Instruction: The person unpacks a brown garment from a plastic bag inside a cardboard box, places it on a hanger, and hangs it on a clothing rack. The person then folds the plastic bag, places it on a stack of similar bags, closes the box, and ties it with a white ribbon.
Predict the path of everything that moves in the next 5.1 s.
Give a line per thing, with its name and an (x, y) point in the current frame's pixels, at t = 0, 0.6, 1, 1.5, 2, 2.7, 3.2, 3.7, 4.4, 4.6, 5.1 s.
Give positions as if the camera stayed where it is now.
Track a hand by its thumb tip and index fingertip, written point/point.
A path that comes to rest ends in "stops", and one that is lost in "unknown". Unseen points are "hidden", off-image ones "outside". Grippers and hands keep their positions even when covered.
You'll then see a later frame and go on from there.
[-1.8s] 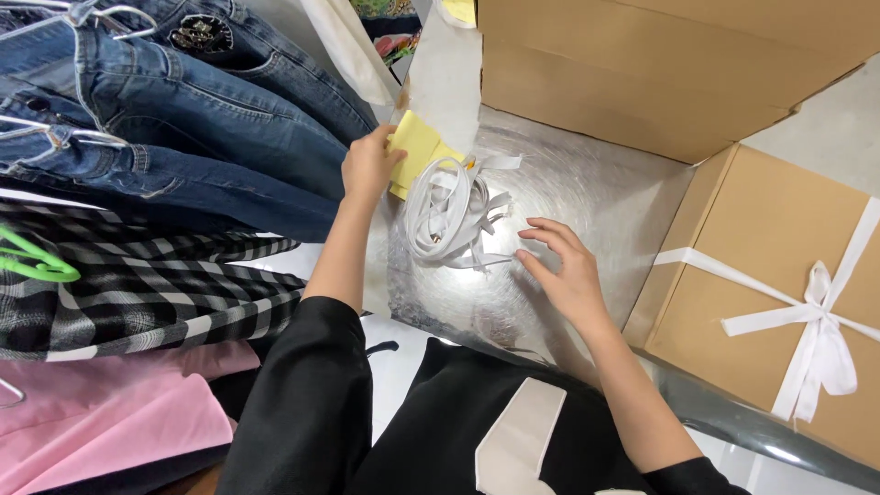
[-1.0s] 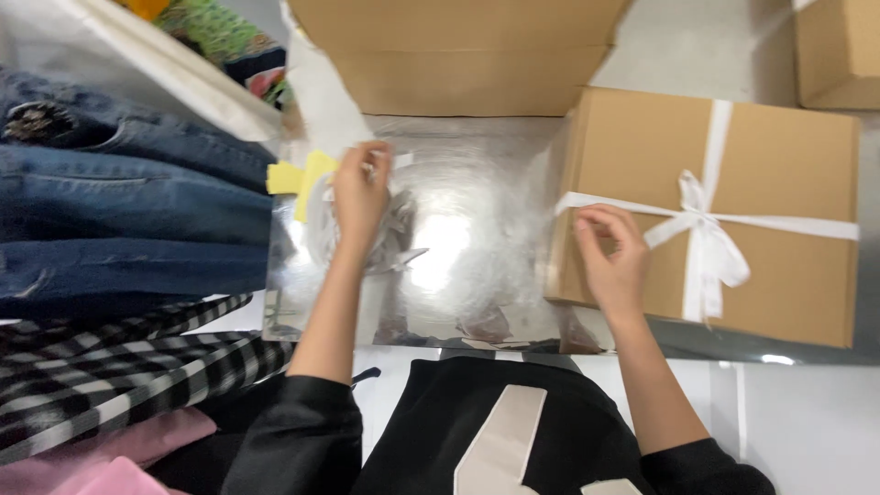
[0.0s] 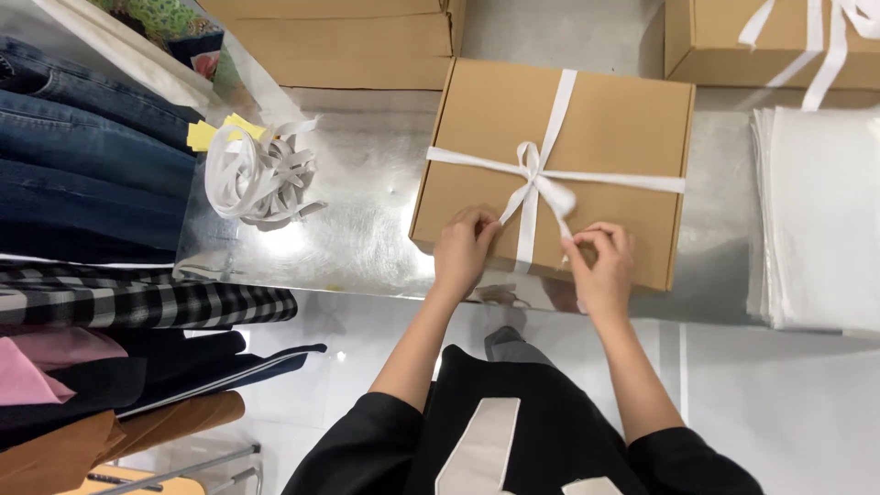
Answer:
white ribbon: (535, 176) (544, 198) (542, 222) (540, 197) (539, 205) (573, 269) (573, 269) (577, 170) (577, 148) (571, 164) (571, 164)
left hand: (499, 228)/(494, 229) (469, 334)/(467, 332) (439, 339)/(435, 332) (445, 353)/(446, 343) (484, 360)/(491, 351) (490, 376)/(498, 368) (510, 318)/(516, 306) (553, 179)/(550, 159) (515, 154)/(510, 144) (492, 161)/(488, 150) (450, 168)/(429, 143)
right hand: (565, 240)/(577, 245) (563, 358)/(571, 363) (644, 383)/(669, 381) (518, 249)/(541, 240) (494, 299)/(516, 284) (550, 366)/(563, 350) (608, 286)/(603, 277) (604, 137)/(603, 133) outside outside (590, 225)/(569, 226)

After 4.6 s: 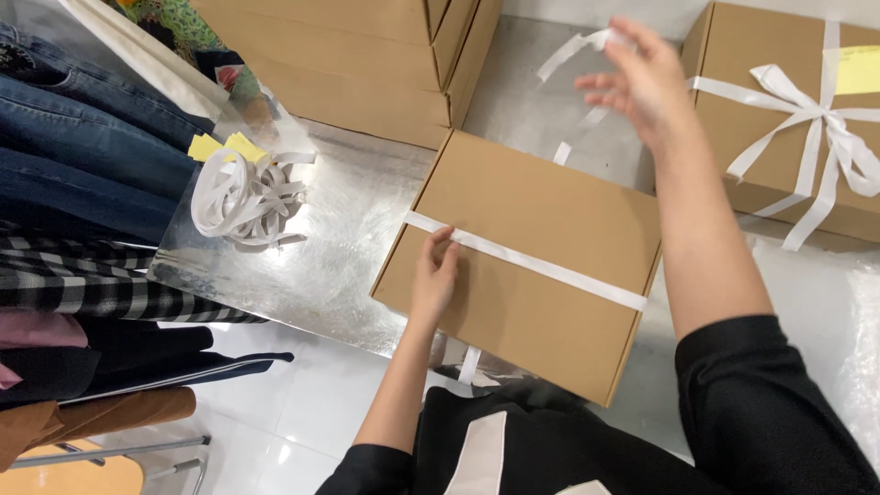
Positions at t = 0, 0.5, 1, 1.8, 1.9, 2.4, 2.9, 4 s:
flat brown cardboard box: (523, 261) (531, 255) (536, 281) (570, 288) (583, 295) (598, 414) (695, 430) (565, 254)
white ribbon: (523, 260) (523, 260) (523, 260) (564, 267) (578, 278) (499, 290) (393, 271) (370, 416)
left hand: (453, 245)/(453, 231) (418, 236)/(405, 205) (430, 286)/(422, 258) (543, 279)/(552, 252) (563, 290)/(564, 266) (551, 220)/(550, 224) (373, 161)/(379, 168) (342, 406)/(340, 410)
right hand: (607, 43)/(610, 19) (529, 335)/(512, 327) (538, 389)/(526, 384) (583, 361)/(601, 372) (611, 381)/(617, 382) outside outside (650, 304)/(638, 300)

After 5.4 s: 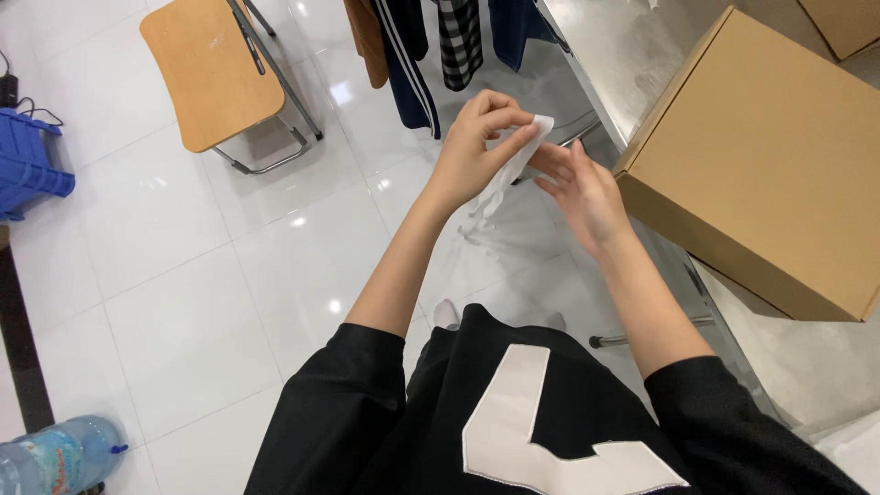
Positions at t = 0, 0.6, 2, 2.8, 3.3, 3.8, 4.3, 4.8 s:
white ribbon: (509, 168) (556, 155) (627, 197) (601, 193) (597, 207) (577, 212) (530, 205) (496, 162)
left hand: (533, 130)/(540, 126) (509, 97)/(574, 122) (583, 146)/(634, 200) (621, 133)/(654, 132) (569, 164)/(617, 215) (581, 135)/(639, 177) (493, 142)/(554, 173) (516, 203)/(516, 191)
right hand: (575, 141)/(533, 142) (563, 132)/(536, 114) (712, 155)/(610, 163) (658, 202)/(566, 229) (707, 176)/(591, 169) (605, 212)/(554, 196) (508, 213)/(504, 228) (493, 136)/(486, 126)

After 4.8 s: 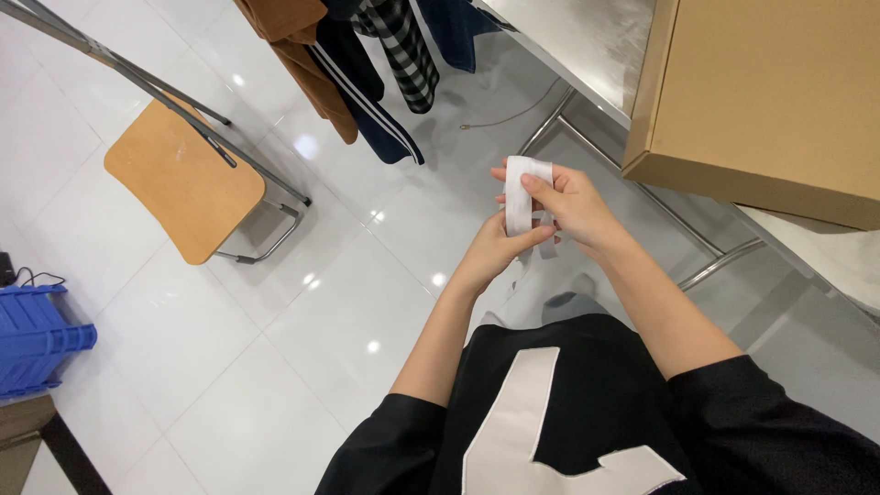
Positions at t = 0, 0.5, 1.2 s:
white ribbon: (524, 195) (526, 50) outside
left hand: (559, 229)/(548, 212) (550, 56)/(540, 61) outside
right hand: (517, 177)/(502, 166) (552, 17)/(546, 41) outside

